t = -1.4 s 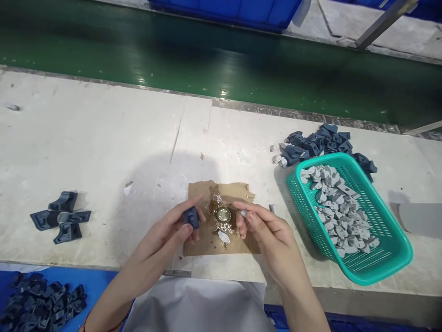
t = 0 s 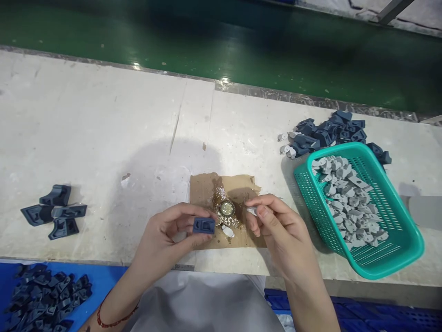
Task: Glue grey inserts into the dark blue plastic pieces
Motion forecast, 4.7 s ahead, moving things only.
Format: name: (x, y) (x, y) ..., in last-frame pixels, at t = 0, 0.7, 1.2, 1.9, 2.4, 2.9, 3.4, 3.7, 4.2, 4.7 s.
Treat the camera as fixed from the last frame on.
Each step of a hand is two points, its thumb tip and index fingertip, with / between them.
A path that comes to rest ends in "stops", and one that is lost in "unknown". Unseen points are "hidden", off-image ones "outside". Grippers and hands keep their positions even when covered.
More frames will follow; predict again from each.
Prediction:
dark blue plastic piece: (204, 225) (198, 219) (197, 217) (208, 227) (208, 226) (210, 225) (240, 164) (193, 109) (195, 126) (196, 125)
small grey insert: (252, 210) (244, 210) (230, 211) (238, 215) (220, 221) (225, 221) (263, 158) (204, 110) (200, 116) (200, 117)
left hand: (210, 230)/(210, 218) (201, 220)/(198, 209) (207, 225)/(206, 215) (209, 231)/(217, 225) (211, 231)/(218, 226) (218, 233)/(223, 235) (270, 169)/(266, 169) (197, 104)/(199, 105) (197, 121)/(202, 127) (196, 122)/(203, 130)
right hand: (258, 205)/(247, 206) (244, 211)/(243, 210) (235, 212)/(231, 220) (243, 210)/(242, 219) (222, 219)/(222, 230) (226, 220)/(229, 237) (303, 150)/(286, 178) unknown

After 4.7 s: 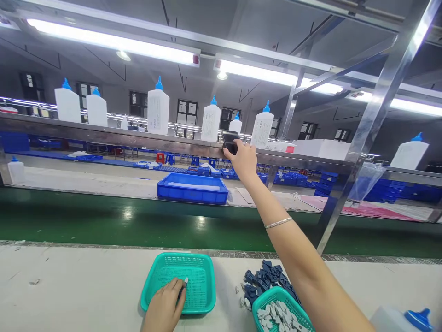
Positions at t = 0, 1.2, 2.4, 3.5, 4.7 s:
dark blue plastic piece: (183, 288) (189, 305) stops
small grey insert: (186, 280) (192, 293) stops
black phone: (231, 142) (230, 156) hidden hidden hidden
left hand: (184, 288)/(188, 292) outside/(157, 318) outside outside outside
right hand: (226, 149)/(234, 144) (229, 194)/(235, 175) outside outside outside

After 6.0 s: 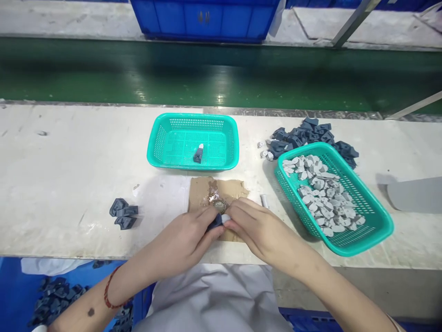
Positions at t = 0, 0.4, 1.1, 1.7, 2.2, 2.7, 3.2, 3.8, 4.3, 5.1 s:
dark blue plastic piece: (215, 221) (198, 170) (198, 155) stops
small grey insert: (226, 219) (213, 166) (201, 147) stops
dark blue plastic piece: (128, 211) (128, 211) (128, 211) (167, 207) (197, 204) (203, 208) (204, 208) (200, 209) (199, 213) (201, 215)
small grey insert: hidden hidden hidden hidden (308, 191) (255, 200) (219, 204) (229, 204) (226, 211) (213, 215)
left hand: (223, 228)/(223, 233) (215, 172)/(212, 175) (124, 206)/(126, 189) unknown
right hand: (226, 221)/(234, 239) (291, 272)/(280, 284) unknown

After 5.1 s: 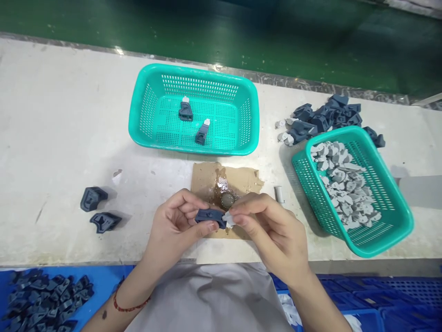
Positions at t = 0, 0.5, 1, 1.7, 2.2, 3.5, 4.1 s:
dark blue plastic piece: (211, 218) (217, 207) (338, 99) hidden hidden hidden hidden
small grey insert: (229, 219) (260, 219) (261, 221) (267, 219) (264, 212) (233, 211) (237, 228)
dark blue plastic piece: (93, 197) (93, 197) (93, 197) (87, 201) (197, 209) (218, 214) (225, 230)
left hand: (219, 221)/(206, 211) (225, 204)/(224, 200) (338, 104)/(350, 99) (104, 203)/(100, 189) (201, 209)/(201, 200) (225, 216)/(224, 217) (236, 240)/(231, 247)
right hand: (233, 217)/(233, 222) (269, 211)/(263, 213) (280, 219)/(267, 220) (275, 212)/(270, 216) (271, 204)/(268, 210) (235, 206)/(234, 216) (247, 228)/(243, 244)

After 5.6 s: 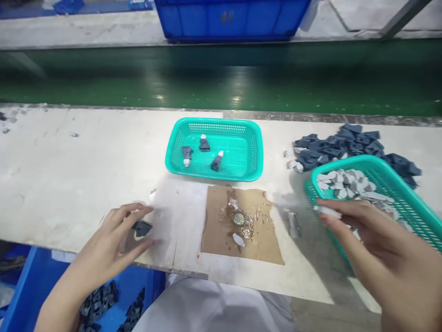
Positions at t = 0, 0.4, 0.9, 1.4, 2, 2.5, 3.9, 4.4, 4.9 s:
dark blue plastic piece: (142, 228) (145, 219) (202, 222) (210, 223) (218, 232) (220, 233) (217, 149) stops
small grey insert: (328, 212) (264, 221) (247, 223) (254, 222) (233, 228) (231, 229) (227, 148) stops
left hand: (149, 237)/(154, 211) (150, 220)/(151, 211) (208, 223)/(205, 222) (215, 224)/(216, 220) (218, 237)/(223, 230) (221, 238)/(228, 231) unknown
right hand: (324, 215)/(319, 209) (262, 224)/(258, 221) (248, 225)/(240, 222) (253, 224)/(250, 222) (232, 226)/(231, 227) (232, 229)/(230, 232) (287, 212)/(272, 205) (274, 239)/(262, 237) outside

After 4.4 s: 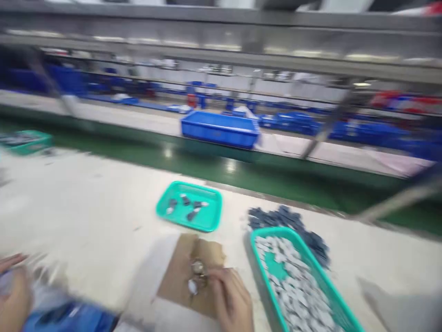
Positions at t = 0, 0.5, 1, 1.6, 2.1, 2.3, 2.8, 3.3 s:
translucent white plastic bag: hidden (53, 301) (79, 278) (48, 300) (68, 283) (45, 305) stops
right hand: (215, 283)/(206, 277) outside outside outside outside outside stops

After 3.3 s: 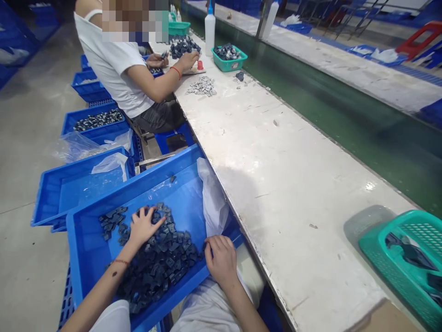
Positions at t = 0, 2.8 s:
left hand: (164, 218)/(157, 210) (319, 215)/(324, 215)
right hand: (210, 243)/(204, 246) (339, 238)/(343, 225)

